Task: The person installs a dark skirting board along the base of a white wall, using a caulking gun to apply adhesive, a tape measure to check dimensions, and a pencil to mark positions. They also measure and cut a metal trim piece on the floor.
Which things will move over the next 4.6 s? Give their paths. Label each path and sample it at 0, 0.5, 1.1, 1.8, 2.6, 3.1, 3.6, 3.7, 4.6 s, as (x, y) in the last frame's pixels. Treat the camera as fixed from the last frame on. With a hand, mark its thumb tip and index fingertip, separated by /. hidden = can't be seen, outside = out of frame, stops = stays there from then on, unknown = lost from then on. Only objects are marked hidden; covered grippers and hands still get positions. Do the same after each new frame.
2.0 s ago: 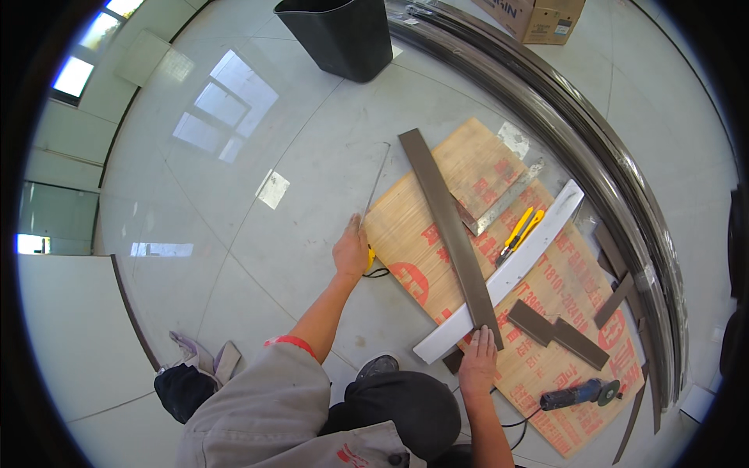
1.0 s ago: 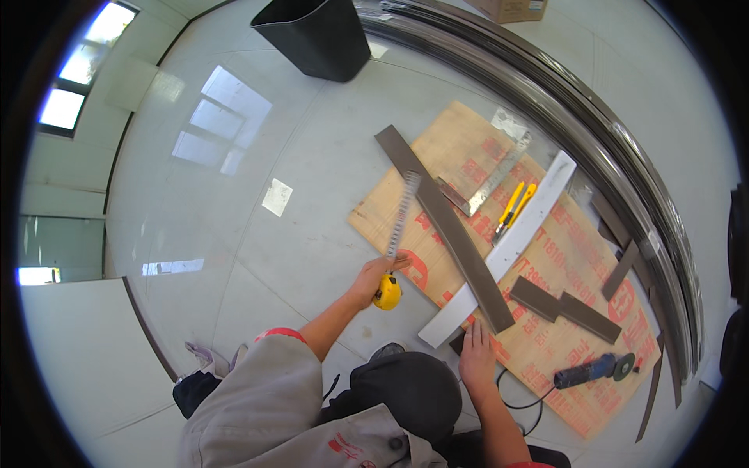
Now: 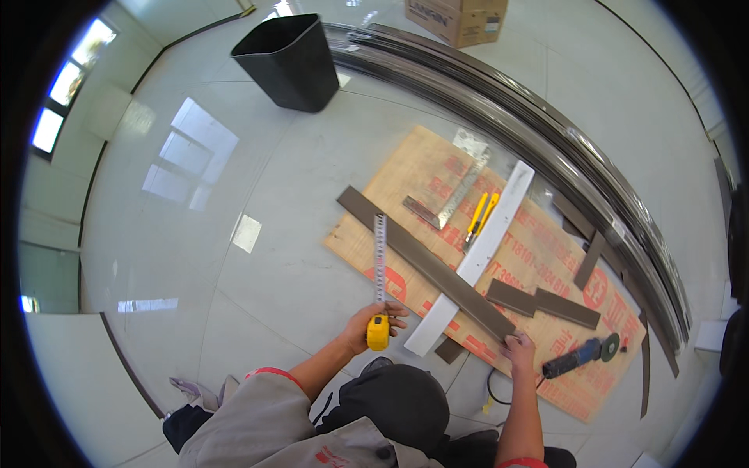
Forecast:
long dark brown trim strip: (426, 262) (413, 263) (413, 263) (413, 263) (427, 266) (434, 274) (405, 261) (401, 258) (394, 252)
yellow tape measure: (378, 332) (429, 341) (449, 304) (507, 349) (511, 335) (515, 348) (486, 334) (485, 333) (494, 330)
left hand: (382, 303)/(400, 307) (432, 309)/(452, 300) (442, 284)/(460, 275) (405, 275)/(403, 272) (401, 267)/(417, 248) (395, 267)/(412, 248) (425, 319)/(454, 294) (445, 330)/(468, 303) (442, 321)/(460, 299)
right hand: (510, 336)/(511, 333) (438, 319)/(436, 315) (462, 296)/(464, 285) (499, 329)/(499, 333) (504, 314)/(516, 319) (505, 326)/(519, 326) (476, 314)/(490, 313) (476, 313)/(490, 312) outside/(340, 465)

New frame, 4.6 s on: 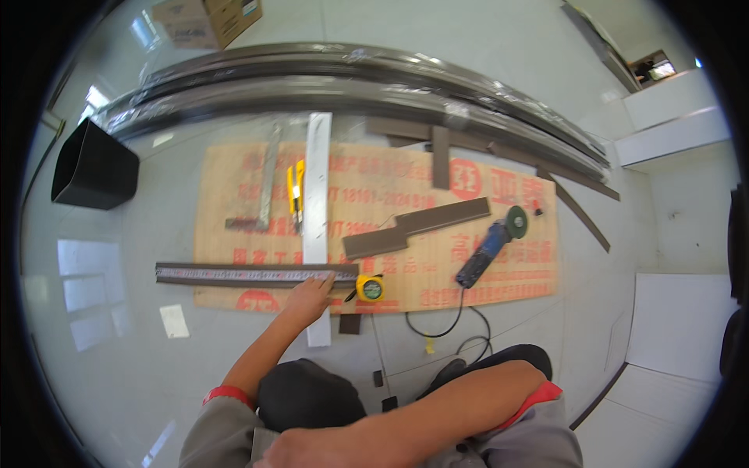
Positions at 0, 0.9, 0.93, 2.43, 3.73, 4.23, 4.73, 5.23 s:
yellow tape measure: (370, 288) (370, 288) (370, 288) (370, 288) (359, 297) (361, 314) (371, 334) (379, 352)
green pencil: hidden (359, 444) (356, 445) (332, 259) (366, 261) (348, 274) (378, 350) (376, 350)
left hand: (328, 303)/(330, 274) (325, 302)/(326, 275) (328, 301)/(328, 275) (332, 297)/(331, 290) (331, 298)/(336, 274) (261, 293)/(263, 258) (312, 357)/(307, 346) (249, 235)/(252, 225)
right hand: outside outside outside (320, 264)/(323, 265) (360, 282)/(363, 275) (357, 297)/(357, 290) (384, 362)/(381, 357) (383, 363)/(383, 360)

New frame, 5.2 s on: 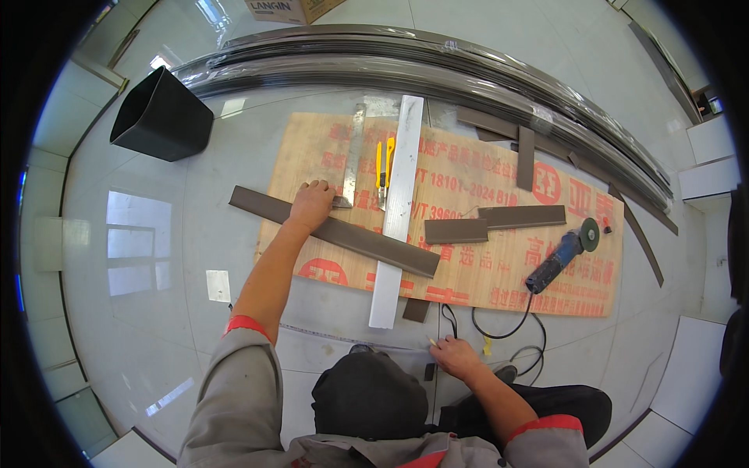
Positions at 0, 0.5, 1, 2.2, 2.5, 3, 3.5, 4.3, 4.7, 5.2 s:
long dark brown trim strip: (332, 230) (332, 230) (352, 229) (356, 230) (350, 229) (347, 231) (349, 232) (353, 228) stops
yellow tape measure: (443, 343) (447, 361) (462, 359) stops
green pencil: (434, 343) (451, 302) (466, 258) (482, 239) (449, 242) (428, 252) (425, 261) hidden hidden hidden
metal try square: (353, 164) (352, 195) (393, 214) (415, 207) (414, 206) (413, 204) (413, 207) (349, 220) (280, 294) (261, 314)
left hand: (326, 205)/(331, 195) (331, 249)/(334, 235) (369, 265)/(374, 256) (393, 262)/(408, 240) (393, 261)/(408, 239) (395, 263)/(408, 240) (394, 263)/(408, 241) (338, 285)/(338, 274) (290, 338)/(283, 331) (363, 313)/(360, 291)
right hand: (438, 357)/(439, 354) (437, 342)/(442, 337) (456, 258)/(461, 254) (468, 236)/(478, 229) (440, 234)/(440, 229) (420, 241)/(422, 236) (416, 252)/(418, 248) outside (558, 230)/(567, 234) (547, 249)/(545, 251)

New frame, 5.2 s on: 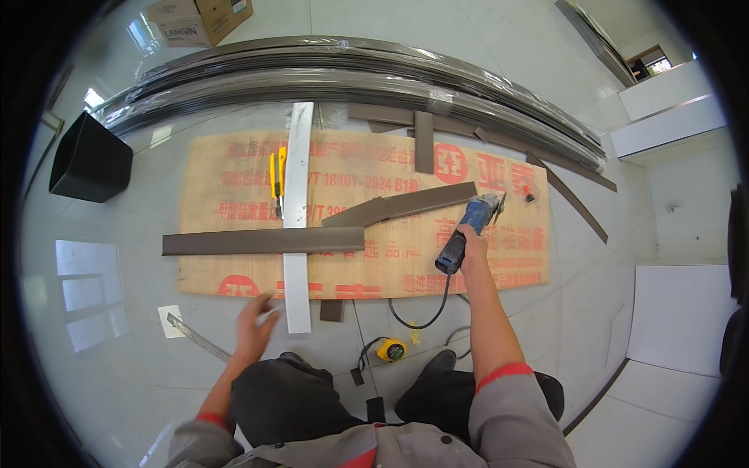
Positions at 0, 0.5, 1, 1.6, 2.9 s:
blue angle grinder: (470, 228) (418, 235) (382, 246) (371, 246) (304, 252)
left hand: (280, 319)/(273, 298) (372, 321)/(395, 292) (344, 329)/(356, 302) (300, 285)/(294, 240) (275, 257)/(275, 225)
right hand: (461, 226)/(461, 229) (399, 244)/(390, 237) (355, 256)/(351, 254) (339, 257)/(340, 253) (281, 264)/(288, 260)

